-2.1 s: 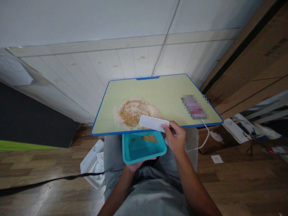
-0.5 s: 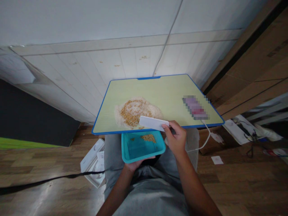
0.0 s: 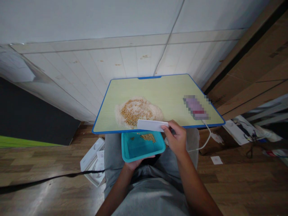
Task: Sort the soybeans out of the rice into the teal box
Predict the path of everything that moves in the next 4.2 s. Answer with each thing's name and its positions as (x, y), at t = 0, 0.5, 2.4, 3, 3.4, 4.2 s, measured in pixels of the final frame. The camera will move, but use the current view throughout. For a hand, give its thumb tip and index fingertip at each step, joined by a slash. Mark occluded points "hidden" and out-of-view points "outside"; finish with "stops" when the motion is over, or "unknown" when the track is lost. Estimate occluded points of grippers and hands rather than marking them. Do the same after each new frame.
white scraper card: (153, 125) (161, 125) (162, 115) (161, 116) (160, 118) (160, 119)
right hand: (161, 124)/(161, 130) (168, 125)/(166, 130) (169, 116)/(167, 120) (169, 117)/(167, 121) (168, 118)/(166, 122) (167, 119)/(166, 122)

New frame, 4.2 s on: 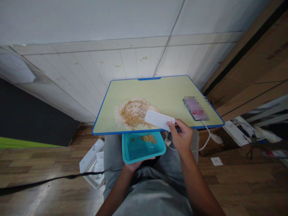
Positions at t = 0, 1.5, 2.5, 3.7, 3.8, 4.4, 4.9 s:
white scraper card: (160, 121) (159, 123) (158, 126) (153, 129) (153, 130) (164, 124) (165, 123)
right hand: (167, 120)/(165, 123) (167, 124)/(164, 126) (166, 126)/(166, 131) (160, 131)/(159, 136) (159, 132)/(158, 136) (170, 126)/(169, 131) (171, 125)/(169, 129)

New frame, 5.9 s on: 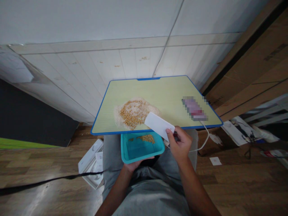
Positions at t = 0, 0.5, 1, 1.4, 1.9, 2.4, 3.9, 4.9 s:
white scraper card: (160, 126) (161, 124) (160, 125) (158, 126) (158, 127) (162, 125) (164, 115) (161, 114)
right hand: (167, 128)/(165, 134) (168, 126)/(166, 130) (167, 126)/(166, 130) (165, 126)/(166, 133) (165, 127)/(165, 134) (169, 126)/(167, 129) (170, 118)/(169, 121) (167, 115)/(166, 120)

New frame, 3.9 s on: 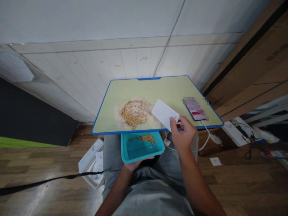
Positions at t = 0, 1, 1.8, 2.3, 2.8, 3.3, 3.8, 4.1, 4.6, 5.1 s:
white scraper card: (165, 115) (162, 114) (158, 111) (158, 112) (158, 112) (158, 112) (156, 115) (156, 116) (159, 116) (158, 118)
right hand: (171, 118)/(169, 121) (168, 116)/(166, 120) (164, 111)/(163, 116) (165, 112)/(163, 116) (165, 113)/(163, 116) (164, 114)/(163, 117) (163, 116)/(161, 120) (162, 116)/(161, 120) (165, 118)/(164, 122) (165, 118)/(165, 124)

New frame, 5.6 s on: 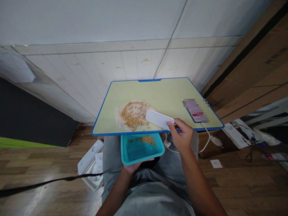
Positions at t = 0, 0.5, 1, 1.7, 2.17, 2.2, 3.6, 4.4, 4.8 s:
white scraper card: (160, 120) (159, 122) (159, 122) (159, 124) (160, 124) (160, 124) (159, 125) (151, 128) (148, 127)
right hand: (166, 120)/(167, 127) (165, 122)/(168, 130) (166, 123)/(167, 130) (167, 123)/(169, 131) (167, 123)/(169, 131) (167, 123)/(169, 130) (166, 124)/(168, 132) (158, 126)/(159, 133) (156, 126)/(154, 131)

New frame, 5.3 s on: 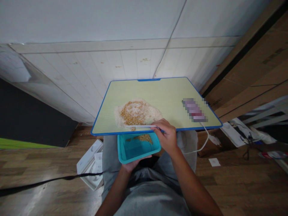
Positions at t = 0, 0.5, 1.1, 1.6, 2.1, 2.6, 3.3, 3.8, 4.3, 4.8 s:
white scraper card: (141, 126) (145, 127) (146, 127) (158, 123) (164, 125) (171, 121) (165, 123) (166, 120) (166, 120) (163, 121)
right hand: (150, 126)/(146, 129) (153, 126)/(151, 129) (154, 125)/(152, 129) (166, 123)/(166, 129) (172, 125)/(173, 132) (177, 123)/(175, 126) (172, 124)/(170, 127) (172, 121)/(171, 125) (172, 121)/(170, 125) (170, 121)/(169, 126)

